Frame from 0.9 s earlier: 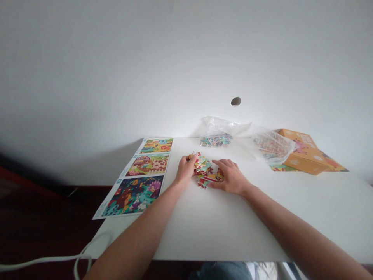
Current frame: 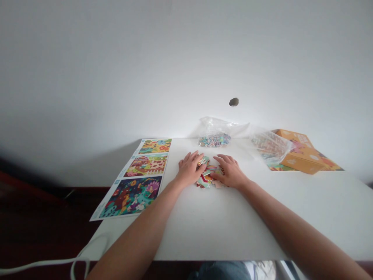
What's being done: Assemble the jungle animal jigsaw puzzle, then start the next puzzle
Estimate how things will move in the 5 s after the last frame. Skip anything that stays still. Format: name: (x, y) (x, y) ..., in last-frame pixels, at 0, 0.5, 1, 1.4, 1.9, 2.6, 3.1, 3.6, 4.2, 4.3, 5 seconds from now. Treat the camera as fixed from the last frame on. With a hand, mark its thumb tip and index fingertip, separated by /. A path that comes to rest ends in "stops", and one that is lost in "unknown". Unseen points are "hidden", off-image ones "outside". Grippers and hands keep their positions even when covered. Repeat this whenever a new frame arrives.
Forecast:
pile of colorful jigsaw pieces: (208, 173) (208, 173) (209, 171) (208, 169) (210, 163) (211, 158) stops
pink and yellow jigsaw piece: hidden hidden hidden hidden hidden hidden (191, 157) (190, 156) (189, 153) (192, 153) (212, 167)
left hand: (204, 165)/(204, 155) (200, 163)/(199, 152) (205, 170)/(202, 154) (208, 179)/(205, 158) (208, 178)/(209, 159) (200, 164)/(193, 146) (193, 161)/(190, 150) (189, 159)/(189, 148) (188, 155)/(187, 150) (194, 156)/(192, 150) (206, 164)/(209, 158)
right hand: (212, 174)/(214, 157) (216, 170)/(217, 155) (219, 169)/(219, 155) (217, 179)/(217, 157) (220, 169)/(221, 154) (225, 160)/(231, 147) (226, 160)/(227, 155) (225, 160)/(226, 156) (225, 159)/(225, 156) (224, 159)/(224, 157) (218, 167)/(219, 168)

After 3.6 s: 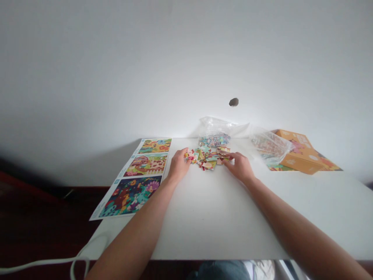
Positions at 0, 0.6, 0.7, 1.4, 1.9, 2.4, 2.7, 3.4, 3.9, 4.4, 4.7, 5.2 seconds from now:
pink and yellow jigsaw piece: (190, 156) (188, 153) (192, 153) (211, 167) (207, 184) (206, 190) stops
left hand: (189, 159)/(188, 148) (188, 155)/(186, 150) (193, 156)/(192, 150) (206, 164)/(209, 158) (206, 168)/(211, 158) (207, 167)/(209, 157) (199, 163)/(205, 156) (199, 164)/(204, 157) (194, 165)/(203, 156) (201, 165)/(203, 157) (202, 165)/(203, 161) (204, 166)/(204, 159)
right hand: (225, 160)/(225, 157) (225, 159)/(225, 156) (223, 159)/(223, 157) (217, 167)/(218, 168) (213, 183)/(216, 187) (207, 198)/(206, 189) (216, 169)/(214, 159) (225, 161)/(223, 154) (234, 163)/(224, 155) (219, 165)/(215, 158) (216, 170)/(213, 162) (216, 169)/(213, 161)

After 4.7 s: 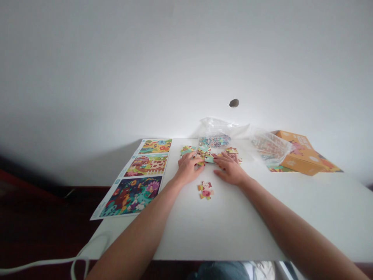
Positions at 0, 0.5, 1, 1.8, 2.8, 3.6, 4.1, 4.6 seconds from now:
left hand: (202, 166)/(203, 161) (204, 167)/(205, 160) (202, 167)/(203, 159) (202, 165)/(202, 162) (194, 161)/(194, 153) (203, 172)/(207, 168) (197, 162)/(203, 160) (203, 170)/(208, 167)
right hand: (216, 170)/(213, 163) (216, 170)/(213, 161) (218, 170)/(216, 165) (213, 169)/(212, 163) (219, 163)/(221, 156) (223, 167)/(221, 162) (219, 173)/(215, 161) (224, 173)/(220, 167)

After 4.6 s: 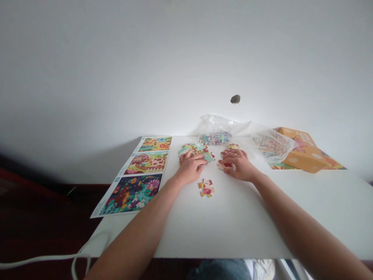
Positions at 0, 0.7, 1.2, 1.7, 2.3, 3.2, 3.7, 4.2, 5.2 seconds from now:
left hand: (203, 168)/(208, 165) (208, 171)/(208, 164) (208, 173)/(210, 166) (206, 166)/(209, 163) (205, 165)/(208, 157) (193, 160)/(201, 154) (207, 164)/(210, 152) (197, 156)/(200, 152) (206, 168)/(210, 161)
right hand: (225, 170)/(220, 165) (233, 154)/(234, 147) (232, 157)/(232, 156) (223, 160)/(223, 154) (226, 159)/(230, 157) (228, 159)/(230, 153) (229, 154)/(230, 154) (229, 160)/(233, 149) (222, 158)/(223, 154)

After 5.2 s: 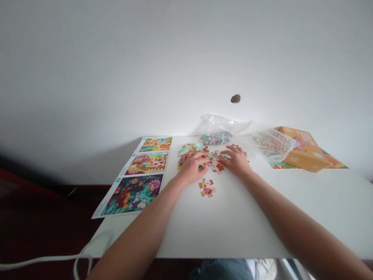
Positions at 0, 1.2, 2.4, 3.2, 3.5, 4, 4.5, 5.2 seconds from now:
left hand: (207, 168)/(210, 161) (201, 163)/(202, 153) (199, 158)/(198, 151) (204, 166)/(208, 153) (200, 166)/(205, 154) (203, 165)/(204, 155) (208, 184)/(210, 179) (204, 179)/(204, 176)
right hand: (223, 158)/(223, 153) (216, 170)/(215, 162) (224, 165)/(221, 156) (218, 161)/(218, 154) (231, 153)/(232, 147) (228, 163)/(231, 163) (229, 164)/(228, 160) (234, 168)/(233, 164)

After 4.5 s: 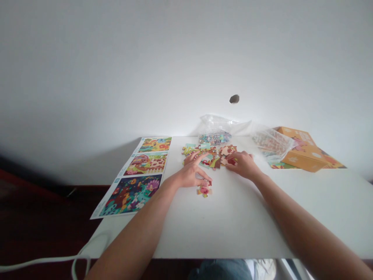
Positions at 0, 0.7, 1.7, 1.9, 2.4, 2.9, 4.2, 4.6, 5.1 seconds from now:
red-spotted peach jigsaw piece: (231, 162) (235, 164) (220, 180) (220, 180) (221, 181) (214, 183) stops
left hand: (206, 185)/(208, 179) (202, 179)/(203, 176) (201, 179)/(202, 178) (201, 180)/(202, 179) (201, 180)/(202, 178) (201, 180)/(202, 178) (205, 183)/(202, 178) (203, 174)/(209, 174) (204, 182)/(207, 181)
right hand: (228, 164)/(227, 160) (233, 168)/(232, 164) (225, 187)/(220, 178) (225, 187)/(221, 180) (220, 190)/(218, 178) (214, 193)/(213, 181) (215, 191)/(213, 181) (221, 182)/(215, 176) (226, 189)/(213, 187)

